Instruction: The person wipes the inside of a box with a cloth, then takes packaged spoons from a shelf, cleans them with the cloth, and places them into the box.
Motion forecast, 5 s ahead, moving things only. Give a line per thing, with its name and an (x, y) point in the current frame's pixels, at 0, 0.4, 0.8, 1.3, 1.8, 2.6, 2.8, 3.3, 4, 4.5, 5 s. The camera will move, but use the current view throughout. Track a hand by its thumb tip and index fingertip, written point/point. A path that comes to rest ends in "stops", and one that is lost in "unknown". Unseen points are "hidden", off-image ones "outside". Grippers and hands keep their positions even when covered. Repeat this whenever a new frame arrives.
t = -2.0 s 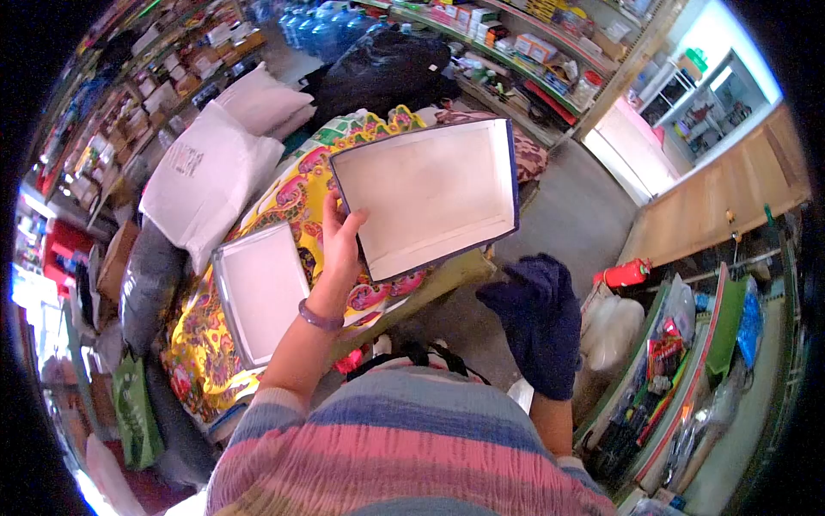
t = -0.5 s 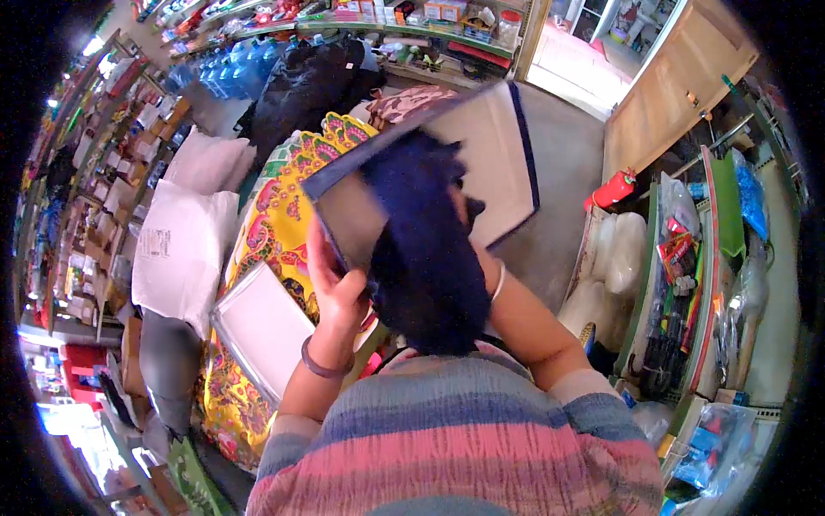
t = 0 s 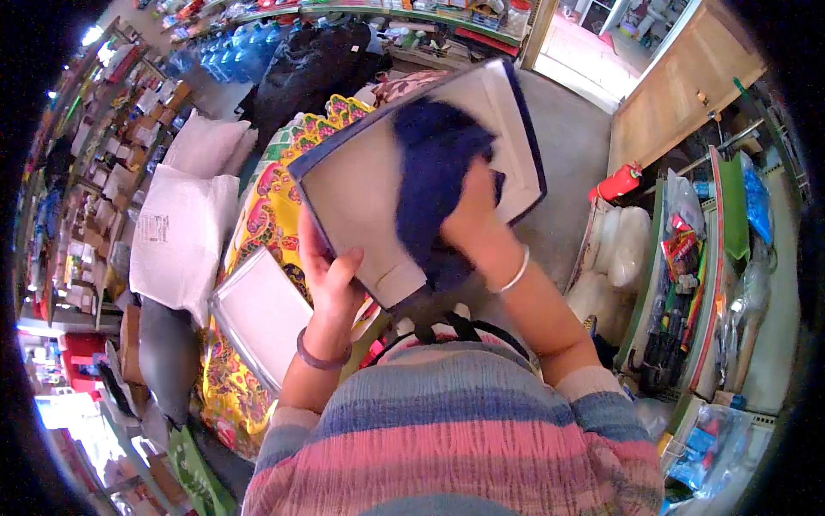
navy box with white interior: (415, 184) (403, 176) (412, 171) (411, 158) (435, 174) (407, 177) (399, 163) (397, 162) (392, 170) (390, 172) (392, 150)
dark blue cloth: (436, 181) (447, 171) (454, 163) (380, 180) (380, 180) (472, 141) (467, 162) (468, 144) (462, 169) (459, 166) (392, 243)
left hand: (355, 254)/(315, 191) (351, 261)/(307, 193) (361, 251)/(316, 184) (331, 207)/(311, 166) (346, 206)/(327, 163) (346, 253)/(301, 201) (350, 247)/(300, 212) (339, 242)/(294, 203) (337, 250)/(299, 218) (347, 237)/(295, 195) (326, 215)/(283, 184)
right hand: (412, 171)/(413, 145) (433, 151)/(434, 117) (422, 154)/(422, 125) (352, 222)/(336, 186) (355, 208)/(343, 180) (472, 134)/(466, 110) (466, 182)/(467, 170) (462, 151)/(457, 129) (463, 188)/(464, 170) (457, 182)/(469, 186) (404, 272)/(402, 262)

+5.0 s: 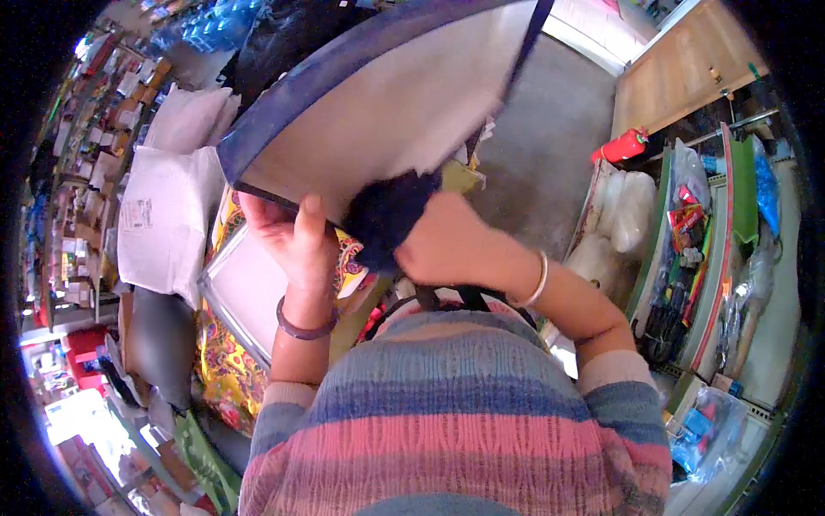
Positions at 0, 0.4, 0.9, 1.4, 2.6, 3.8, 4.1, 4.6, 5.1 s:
navy box with white interior: (387, 106) (375, 100) (407, 111) (426, 138) (330, 143) (367, 171) stops
dark blue cloth: (389, 213) (409, 200) (368, 233) (398, 190) (388, 182) (538, 267) (648, 320) (688, 387) (722, 359)
left hand: (309, 189)/(256, 156) (290, 173)/(258, 138) (282, 187)/(263, 144) (305, 216)/(281, 161) (254, 186)/(247, 172) (507, 191)/(515, 194) (648, 235)/(644, 239) (709, 324)/(712, 321) (720, 329)/(725, 327)
right hand: (404, 245)/(402, 234) (399, 242)/(406, 233) (371, 240)/(365, 229) (422, 136)/(383, 117) (431, 117)/(361, 118) (556, 298)/(555, 277) (682, 331)/(669, 312) (696, 368)/(696, 365) (726, 353)/(725, 360)

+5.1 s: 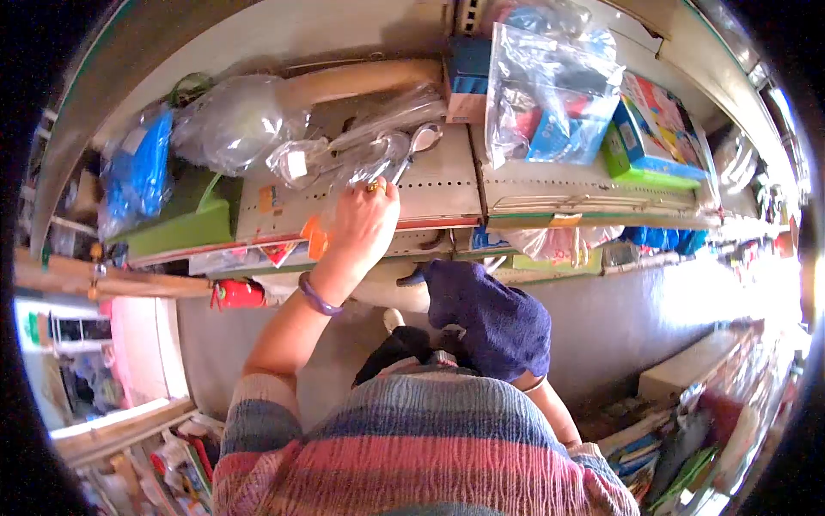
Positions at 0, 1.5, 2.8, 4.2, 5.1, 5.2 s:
dark blue cloth: (490, 320) (618, 378) (585, 370) (506, 393) (468, 489) (469, 500)
bunch of metal spoons: (412, 150) (564, 361) (569, 345) (531, 306) (569, 425) (559, 480)
left hand: (389, 202)/(381, 194) (542, 401)/(538, 397) (547, 383)/(540, 390) (556, 291)/(553, 283) (573, 453)/(577, 448) (553, 501)/(554, 495)
right hand: (473, 307)/(478, 273) (628, 366)/(653, 344) (594, 375)/(604, 347) (509, 375)/(517, 361) (479, 482)/(486, 479) (474, 496)/(482, 494)

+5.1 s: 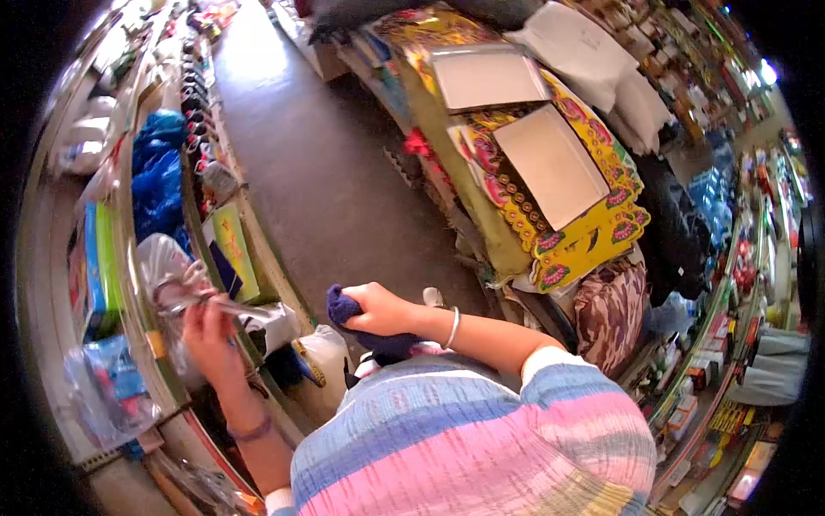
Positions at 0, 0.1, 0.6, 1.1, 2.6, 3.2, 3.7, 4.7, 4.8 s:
dark blue cloth: (367, 325) (396, 304) (496, 255) (509, 261) (484, 268) (430, 296) (318, 358) (244, 462) (243, 461)
bunch of metal spoons: (213, 304) (335, 203) (571, 179) (590, 163) (537, 192) hidden hidden hidden hidden
left hand: (212, 297)/(213, 290) (301, 235)/(301, 234) (549, 169)/(552, 168) (577, 152)/(579, 152) (523, 182)/(529, 179) (377, 242)/(370, 235) (191, 472)/(193, 475) outside outside
right hand: (345, 324)/(344, 313) (380, 306)/(378, 293) (490, 253)/(491, 242) (502, 254)/(500, 243) (477, 263)/(476, 248) (429, 274)/(421, 269) (302, 341)/(296, 337) (226, 454)/(222, 449) (226, 456)/(224, 452)

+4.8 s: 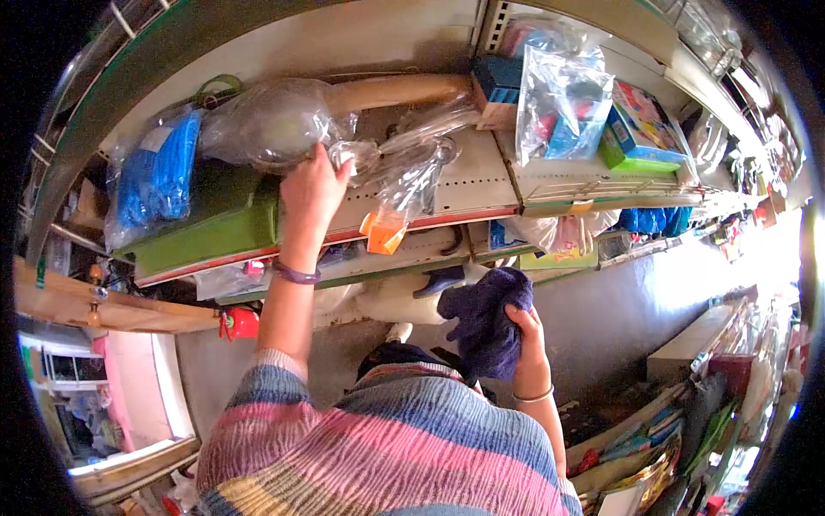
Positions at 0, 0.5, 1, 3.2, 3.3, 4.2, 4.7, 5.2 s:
dark blue cloth: (487, 317) (490, 322) (581, 300) (680, 440) (660, 407) (639, 411) (653, 411) (686, 401)
plastic-wrapped metal ladle: (393, 139) (389, 108) (526, 320) (602, 373) (593, 360) (602, 367) (609, 353) (609, 342)
left hand: (349, 161)/(322, 159) (312, 138)/(308, 118) (536, 241)/(559, 226) (603, 394)/(600, 378) (591, 391)/(586, 384) (582, 405)/(561, 419) (592, 397)/(578, 387) (594, 368)/(584, 356)
right hand: (508, 309)/(499, 288) (515, 312)/(503, 285) (582, 309)/(582, 278) (673, 433)/(689, 421) (673, 401)/(680, 392) (662, 406)/(676, 396) (676, 405)/(690, 404) (648, 420)/(678, 406)

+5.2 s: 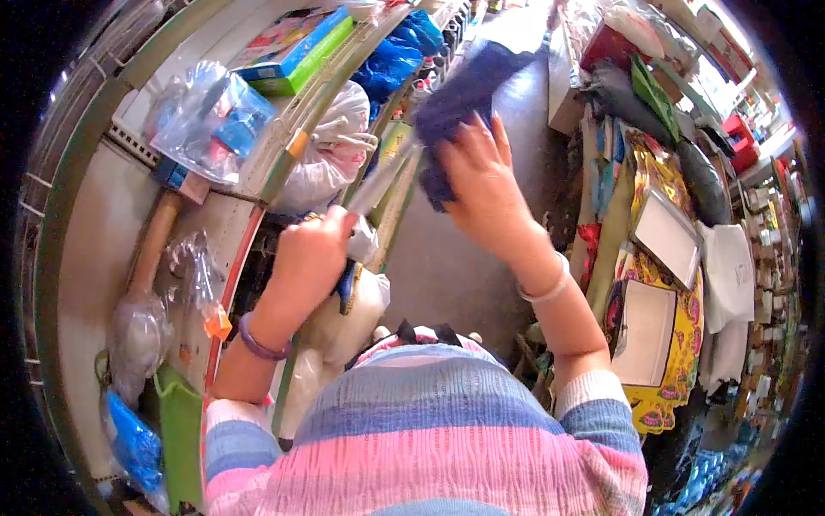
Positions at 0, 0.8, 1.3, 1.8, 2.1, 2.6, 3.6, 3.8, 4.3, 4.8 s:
dark blue cloth: (462, 110) (468, 189) (388, 199) (406, 212) (397, 222) (353, 262) (409, 206) (416, 237) (504, 297) (568, 350)
plastic-wrapped metal ladle: (387, 178) (371, 184) (431, 132) (391, 146) (408, 156) (293, 202) (390, 210) (414, 221) (547, 261) (651, 333)
left hand: (348, 219)/(336, 224) (359, 230)/(363, 260) (342, 215)/(361, 203) (375, 198)/(391, 191) (376, 210)/(375, 193) (303, 208)/(306, 209) (383, 208)/(393, 202) (409, 216)/(419, 210) (531, 281)/(538, 268) (597, 335)/(600, 330)
right hand: (469, 169)/(453, 124) (501, 165)/(479, 159) (398, 181)/(395, 172) (389, 226)/(393, 199) (392, 211)/(388, 201) (351, 270)/(342, 248) (395, 221)/(403, 211) (424, 240)/(429, 224) (541, 291)/(545, 280) (640, 355)/(649, 348)

